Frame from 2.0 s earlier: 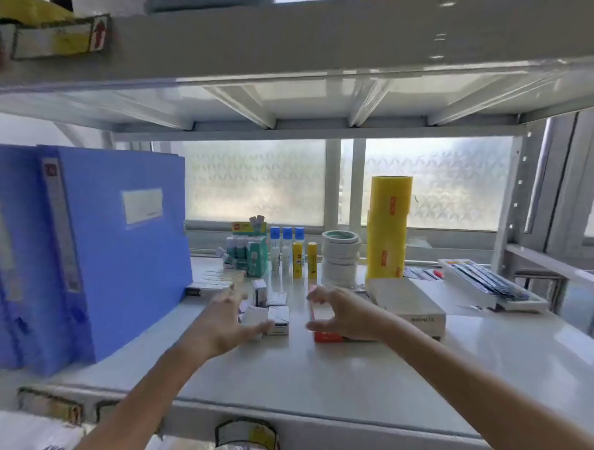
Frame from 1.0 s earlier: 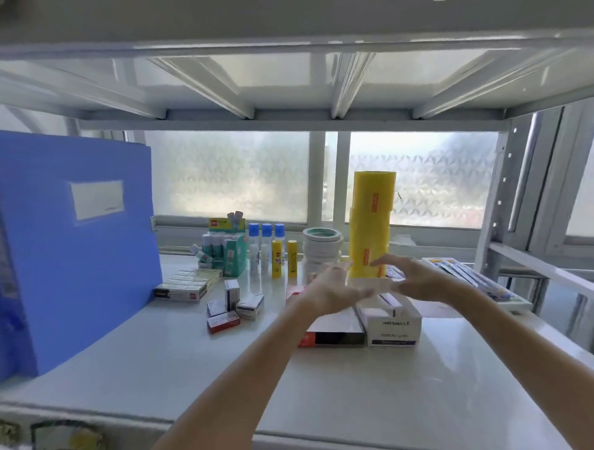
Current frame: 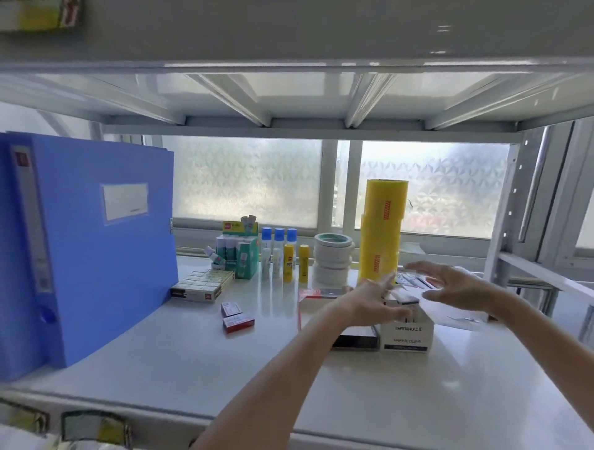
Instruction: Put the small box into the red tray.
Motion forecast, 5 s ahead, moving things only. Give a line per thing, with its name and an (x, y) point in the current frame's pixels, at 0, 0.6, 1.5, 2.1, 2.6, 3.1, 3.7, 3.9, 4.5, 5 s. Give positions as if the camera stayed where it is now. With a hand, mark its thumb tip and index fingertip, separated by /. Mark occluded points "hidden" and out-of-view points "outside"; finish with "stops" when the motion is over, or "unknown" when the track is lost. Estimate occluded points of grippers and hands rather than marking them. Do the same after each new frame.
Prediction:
small red and white box: (231, 309) (228, 311) (314, 319) (309, 319) (302, 320) (306, 320) (308, 320) stops
small red and white box: (239, 322) (240, 323) (331, 326) (330, 326) (329, 322) (325, 314) (323, 323) stops
left hand: (407, 311)/(391, 271) (236, 306)/(236, 306) (319, 308)/(321, 303) (325, 328)/(321, 306) (312, 330)/(308, 310) (318, 331)/(311, 305) (318, 329)/(313, 309) (318, 329)/(314, 310) (322, 333)/(317, 312) (321, 329)/(317, 305)
right hand: (425, 300)/(402, 273) (224, 330)/(256, 322) (337, 328)/(331, 313) (331, 329)/(325, 305) (322, 325)/(319, 315) (322, 302)/(324, 298) (327, 330)/(321, 305) (327, 329)/(321, 306) (323, 331)/(319, 309) (321, 332)/(319, 306)

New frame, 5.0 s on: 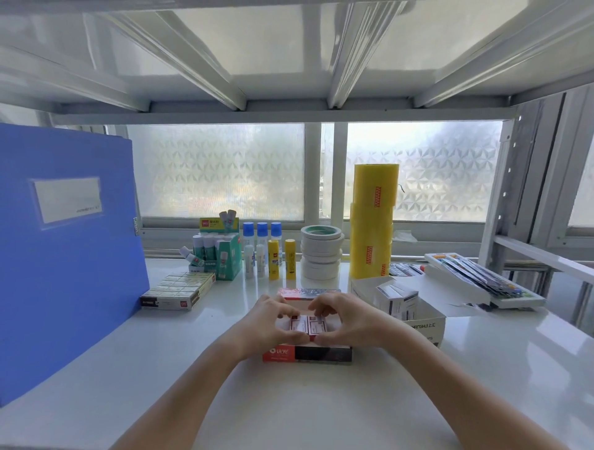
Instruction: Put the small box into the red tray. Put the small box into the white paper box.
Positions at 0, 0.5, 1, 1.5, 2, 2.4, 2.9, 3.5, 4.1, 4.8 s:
small white box: hidden hidden hidden hidden (411, 309) hidden hidden hidden (417, 296) (418, 300)
small white box: (388, 301) (388, 301) (388, 301) (388, 301) (388, 301) (378, 273) (378, 293) (379, 301) hidden hidden
small white box: (404, 291) (404, 291) (404, 291) (404, 291) (404, 291) (404, 293) (410, 297) (410, 295) (427, 260) (423, 266)
left hand: (312, 333)/(306, 306) (310, 334)/(307, 307) (312, 333)/(305, 307) (313, 333)/(306, 306) (366, 282)/(353, 253) (388, 274)/(370, 257) (394, 303)/(374, 282) (376, 301)/(375, 298) (417, 318)/(399, 289) (417, 309)/(389, 290)
right hand: (311, 337)/(308, 306) (310, 337)/(309, 311) (310, 336)/(308, 308) (311, 337)/(309, 309) (404, 248)/(382, 229) (405, 311)/(395, 281) (405, 319)/(397, 289) (405, 316)/(400, 287) (415, 273)/(420, 255) (412, 280)/(416, 257)

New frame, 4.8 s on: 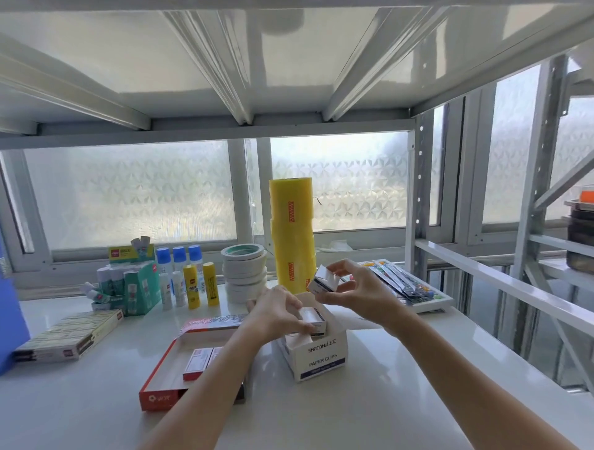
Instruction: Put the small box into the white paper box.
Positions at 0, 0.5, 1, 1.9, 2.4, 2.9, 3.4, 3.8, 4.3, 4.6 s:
small white box: hidden hidden (300, 347) (279, 342) (279, 342) (279, 342) (279, 342) (279, 342) (279, 342) hidden
small white box: (312, 321) (313, 331) (297, 338) (297, 338) (297, 338) (297, 338) (297, 338) (297, 338) (297, 338) hidden
small white box: hidden hidden hidden (276, 310) (277, 317) (287, 311) (294, 315) (292, 316) (282, 317) (285, 339)
small white box: (323, 282) (321, 303) (329, 305) (327, 309) (332, 308) (326, 311) (325, 309) (315, 315) (314, 316) (306, 329)
left hand: (324, 327)/(304, 308) (309, 341)/(305, 329) (295, 353)/(310, 338) (284, 332)/(285, 285) (285, 332)/(292, 299) (313, 304)/(283, 302) (289, 311)/(289, 299) (285, 321)/(296, 298) (293, 337)/(290, 309) (281, 351)/(286, 333)
right hand: (316, 297)/(324, 272) (322, 330)/(320, 288) (331, 327)/(319, 297) (309, 332)/(316, 305) (323, 324)/(314, 305) (305, 319)/(320, 313) (315, 328)/(313, 303) (305, 339)/(301, 302) (309, 343)/(306, 302) (301, 341)/(298, 317)

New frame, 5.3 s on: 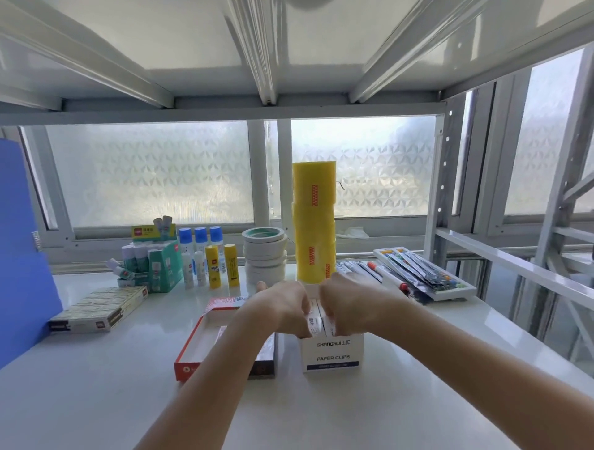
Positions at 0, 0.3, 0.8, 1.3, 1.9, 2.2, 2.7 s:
red cardboard tray: (226, 343) (226, 343) (226, 343) (226, 343) (228, 345) (229, 345) (243, 343)
white paper clips carton: (329, 340) (329, 340) (329, 340) (329, 340) (325, 335) (324, 336) (315, 335)
small white box: (315, 321) (313, 321) (315, 321) (307, 321) (307, 321) (306, 321) (299, 321)
left hand: (309, 333)/(307, 317) (307, 336)/(306, 327) (297, 328)/(300, 325) (250, 292)/(247, 279) (199, 368)/(203, 338) (199, 373)/(200, 345) (210, 371)/(216, 364)
right hand: (339, 323)/(339, 316) (338, 336)/(324, 305) (334, 332)/(318, 306) (335, 309)/(336, 309) (327, 334)/(324, 327) (330, 349)/(323, 337) (323, 349)/(315, 341)

